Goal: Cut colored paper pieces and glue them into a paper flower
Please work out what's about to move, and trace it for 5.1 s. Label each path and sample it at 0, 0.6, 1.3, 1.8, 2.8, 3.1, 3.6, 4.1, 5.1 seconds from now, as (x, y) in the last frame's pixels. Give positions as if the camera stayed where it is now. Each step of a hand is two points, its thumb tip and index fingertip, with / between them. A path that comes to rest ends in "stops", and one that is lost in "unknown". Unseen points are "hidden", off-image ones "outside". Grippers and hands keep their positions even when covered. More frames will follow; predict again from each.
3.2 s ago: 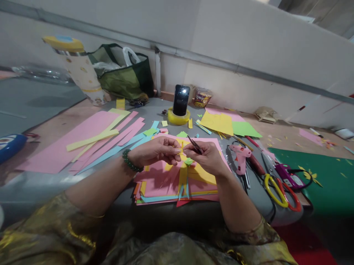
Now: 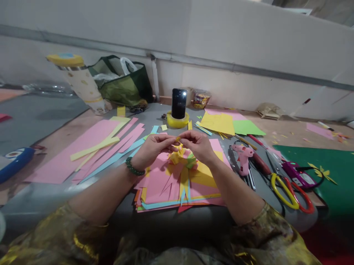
left hand: (181, 139)/(178, 141) (169, 126)/(170, 131) (179, 140)/(177, 142) (179, 142)/(173, 143) (181, 139)/(174, 145) (181, 139)/(174, 143) (181, 140)/(176, 140) (180, 141)/(175, 140) (178, 144)/(176, 141)
right hand: (179, 140)/(177, 140) (183, 134)/(183, 128) (179, 141)/(178, 134) (174, 143)/(176, 136) (179, 143)/(174, 134) (178, 142)/(175, 134) (178, 142)/(170, 139) (180, 142)/(173, 131) (176, 146)/(172, 131)

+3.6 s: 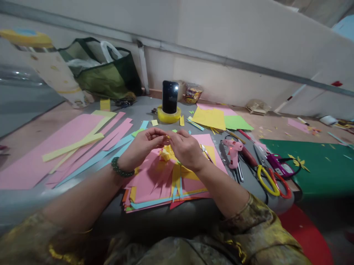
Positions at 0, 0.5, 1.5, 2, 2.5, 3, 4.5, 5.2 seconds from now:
yellow paper petal cutout: (168, 137) (170, 135) (167, 137) (170, 136) (169, 138) (167, 144) (153, 155) (153, 155)
left hand: (172, 136)/(167, 136) (172, 137)/(167, 135) (169, 140)/(167, 137) (170, 141)/(165, 139) (173, 141)/(171, 142) (170, 143)/(165, 146) (151, 128)/(150, 132) (174, 133)/(171, 130)
right hand: (169, 138)/(161, 135) (172, 138)/(163, 127) (167, 142)/(162, 127) (174, 138)/(169, 127) (171, 140)/(170, 124) (167, 136)/(171, 125) (194, 118)/(195, 115) (166, 139)/(160, 139)

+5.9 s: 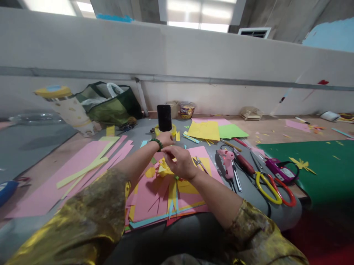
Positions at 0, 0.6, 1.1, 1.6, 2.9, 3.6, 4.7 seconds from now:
small green paper piece: hidden hidden (189, 125) (177, 142) (170, 146) (167, 152) (159, 158)
left hand: (177, 142)/(174, 139) (192, 125)/(189, 123) (193, 123)/(192, 123) (181, 144)/(174, 144) (171, 146)/(167, 146) (170, 157)/(165, 151) (168, 160)/(164, 160)
right hand: (164, 154)/(159, 154) (168, 154)/(162, 152) (184, 135)/(182, 134) (174, 137)/(177, 143) (170, 146)/(170, 146) (165, 150)/(169, 154) (164, 157)/(158, 159)

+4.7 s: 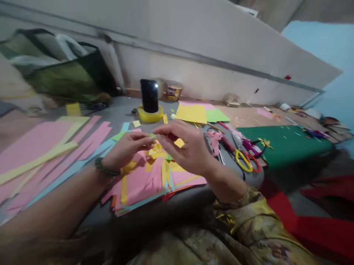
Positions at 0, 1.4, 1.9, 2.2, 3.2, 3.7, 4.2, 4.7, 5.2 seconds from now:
small metal thread snips: hidden (166, 128) (161, 135) stops
left hand: (162, 140)/(156, 141) (154, 130)/(153, 133) (159, 135)/(158, 139) (161, 137)/(158, 140) (161, 137)/(156, 141) (162, 137)/(157, 142) (162, 138)/(154, 141) stops
right hand: (163, 134)/(155, 136) (164, 127)/(165, 133) (159, 135)/(165, 141) (158, 136)/(164, 142) (157, 136)/(163, 145) stops

